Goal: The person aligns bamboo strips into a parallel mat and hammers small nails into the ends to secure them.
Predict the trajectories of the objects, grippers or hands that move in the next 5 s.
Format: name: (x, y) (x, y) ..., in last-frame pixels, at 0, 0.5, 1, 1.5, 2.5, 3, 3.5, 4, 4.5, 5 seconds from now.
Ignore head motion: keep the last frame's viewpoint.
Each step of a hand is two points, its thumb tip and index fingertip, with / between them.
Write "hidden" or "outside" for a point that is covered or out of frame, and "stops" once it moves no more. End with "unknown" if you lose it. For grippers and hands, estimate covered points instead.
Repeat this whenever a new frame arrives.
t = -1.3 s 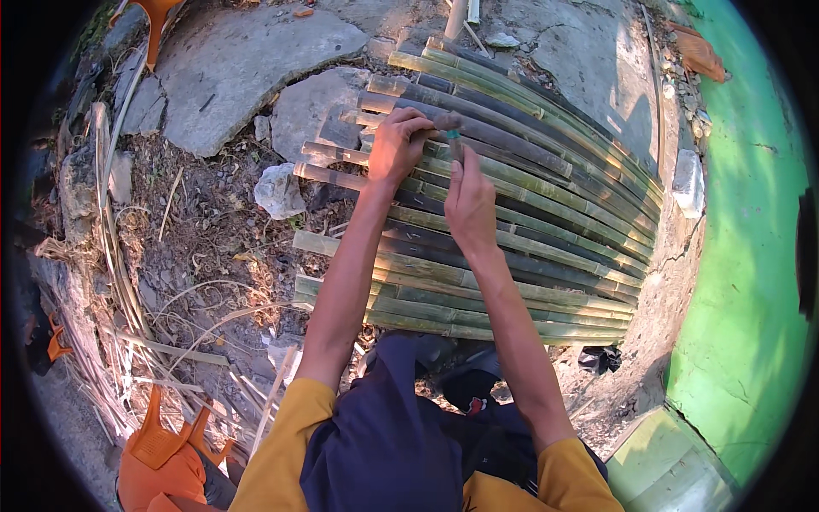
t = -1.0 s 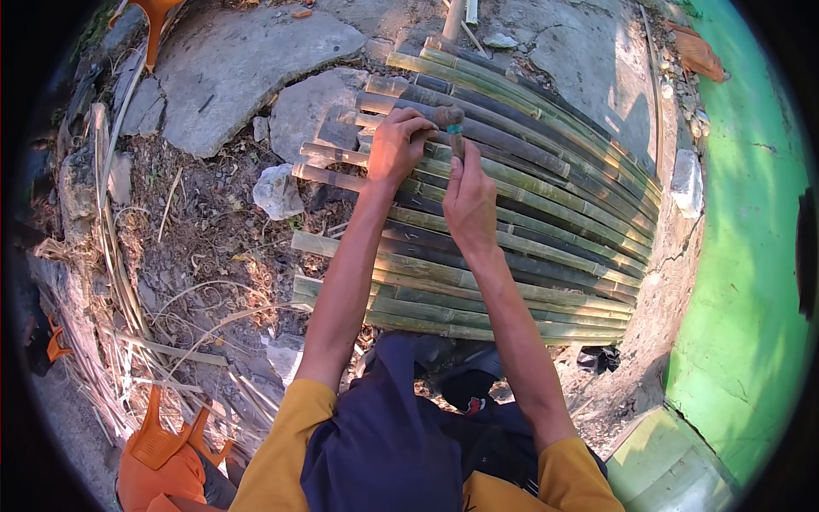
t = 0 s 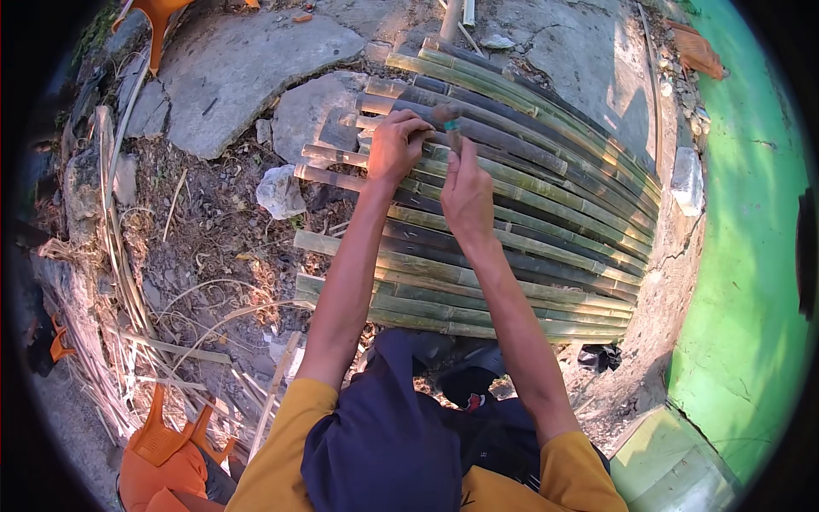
hammer with teal handle: (459, 168) (458, 163) (458, 171) (468, 173) (455, 168) (460, 171) (455, 172) (462, 166) (465, 152) (457, 168)

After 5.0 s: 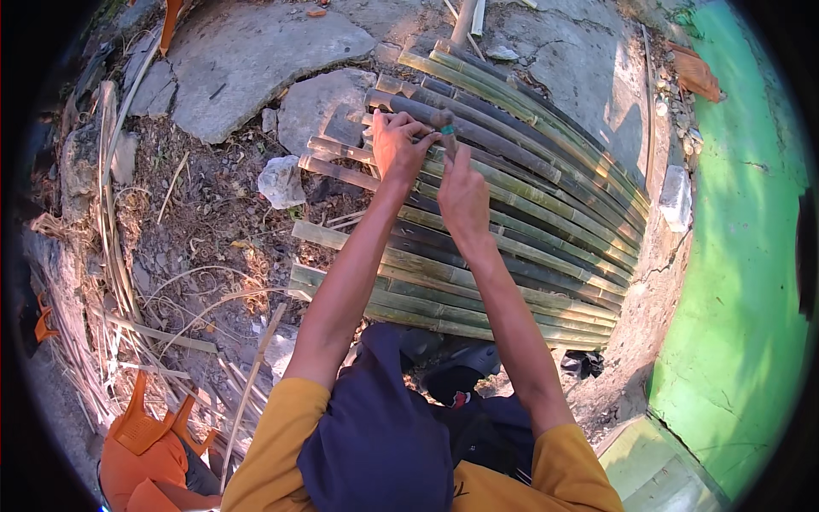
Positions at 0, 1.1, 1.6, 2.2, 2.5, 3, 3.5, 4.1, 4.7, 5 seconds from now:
hammer with teal handle: (456, 170) (455, 176) (460, 164) (454, 170) (486, 192) (462, 177) (458, 176) (479, 155) (455, 184) (469, 172)
left hand: (437, 133)/(426, 131) (438, 133)/(428, 129) (437, 133)/(427, 130) (438, 134)/(427, 130) (432, 135)/(424, 124) (407, 138)/(405, 116) unknown
right hand: (447, 151)/(457, 147) (446, 156)/(457, 157) (450, 146)/(460, 150) (442, 155)/(454, 156) (478, 157)/(474, 155) (454, 157)/(456, 155) (449, 154)/(456, 155) (462, 141)/(467, 143) (446, 162)/(454, 169) (452, 156)/(457, 162)

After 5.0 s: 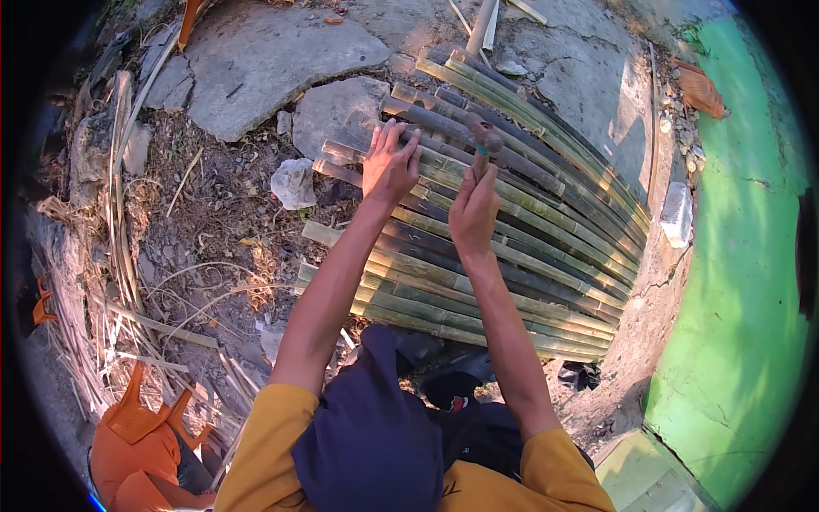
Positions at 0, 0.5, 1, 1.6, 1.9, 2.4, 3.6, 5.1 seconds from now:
hammer with teal handle: (477, 183) (473, 196) (473, 179) (491, 208) (470, 180) (479, 144) (474, 155) (468, 188)
right hand: (462, 167)/(467, 173) (470, 166)/(469, 178) (458, 164)/(465, 173) (507, 169)/(485, 164) (463, 162)/(464, 159) (467, 128)/(470, 118) (463, 152)/(467, 146) (465, 182)/(472, 154)

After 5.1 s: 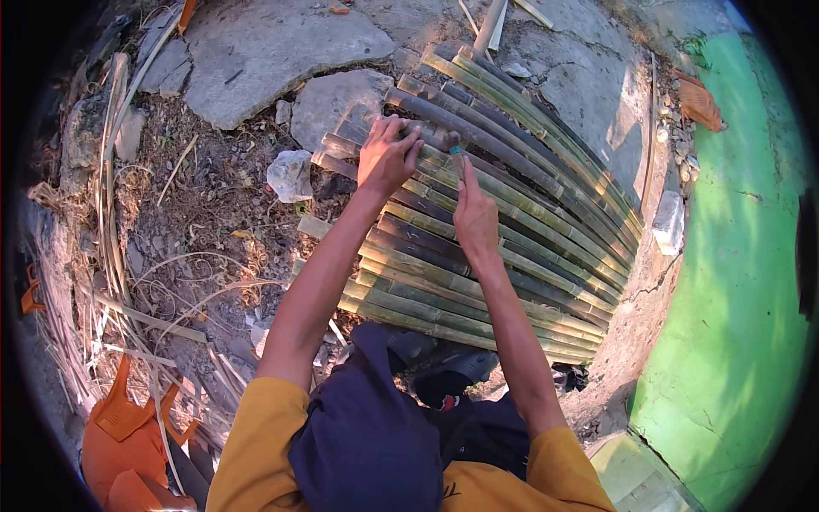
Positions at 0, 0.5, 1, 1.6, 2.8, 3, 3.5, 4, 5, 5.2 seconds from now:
hammer with teal handle: (467, 187) (474, 183) (468, 181) (470, 183) (576, 225) (601, 301) (568, 354) hidden hidden hidden
left hand: (420, 139)/(423, 125) (418, 138)/(420, 124) (415, 140)/(416, 126) (419, 136)/(420, 123) (411, 118)/(411, 99) (413, 98)/(400, 88) (398, 107)/(387, 99) (407, 103)/(403, 93) (409, 113)/(417, 106) (423, 121)/(430, 114)
right hand: (464, 181)/(473, 153) (470, 178)/(477, 154) (468, 181)/(477, 157) (465, 174)/(475, 150) (577, 226)/(575, 212) (601, 304)/(598, 293) (571, 351)/(568, 344) (487, 389)/(496, 383) (556, 365)/(560, 365) (562, 367)/(565, 368)

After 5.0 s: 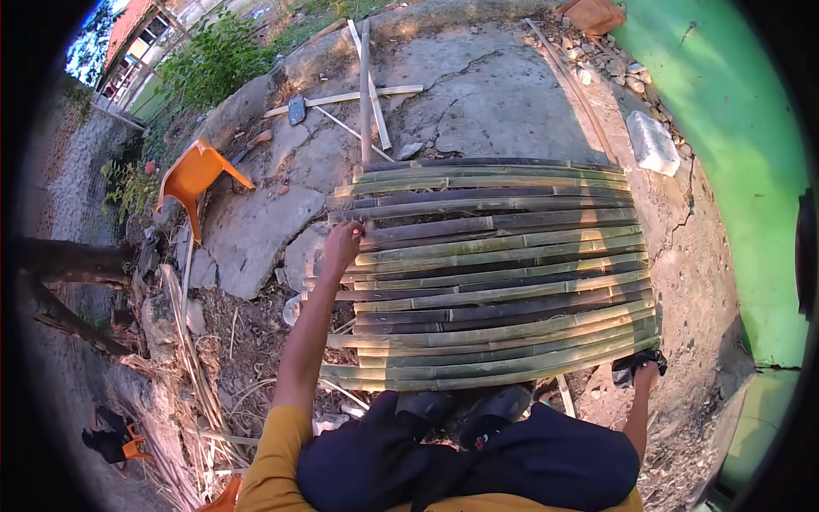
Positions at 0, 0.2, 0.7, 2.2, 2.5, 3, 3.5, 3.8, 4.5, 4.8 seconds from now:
left hand: (355, 236)/(357, 228) (365, 236)/(366, 228) (359, 236)/(360, 231) (364, 246)/(351, 238) (389, 322)/(353, 312) (374, 321)/(346, 313) (388, 337)/(364, 329) (376, 315)/(355, 303) (366, 258)/(361, 252) (365, 258)/(360, 252)
right hand: (636, 360)/(640, 358) (642, 359)/(647, 358) (642, 363)/(647, 357) (399, 213)/(401, 216) (394, 219)/(395, 221) (382, 220)/(384, 222) (389, 237)/(390, 238) (398, 234)/(399, 235) (375, 240)/(371, 237) (375, 246)/(373, 240)

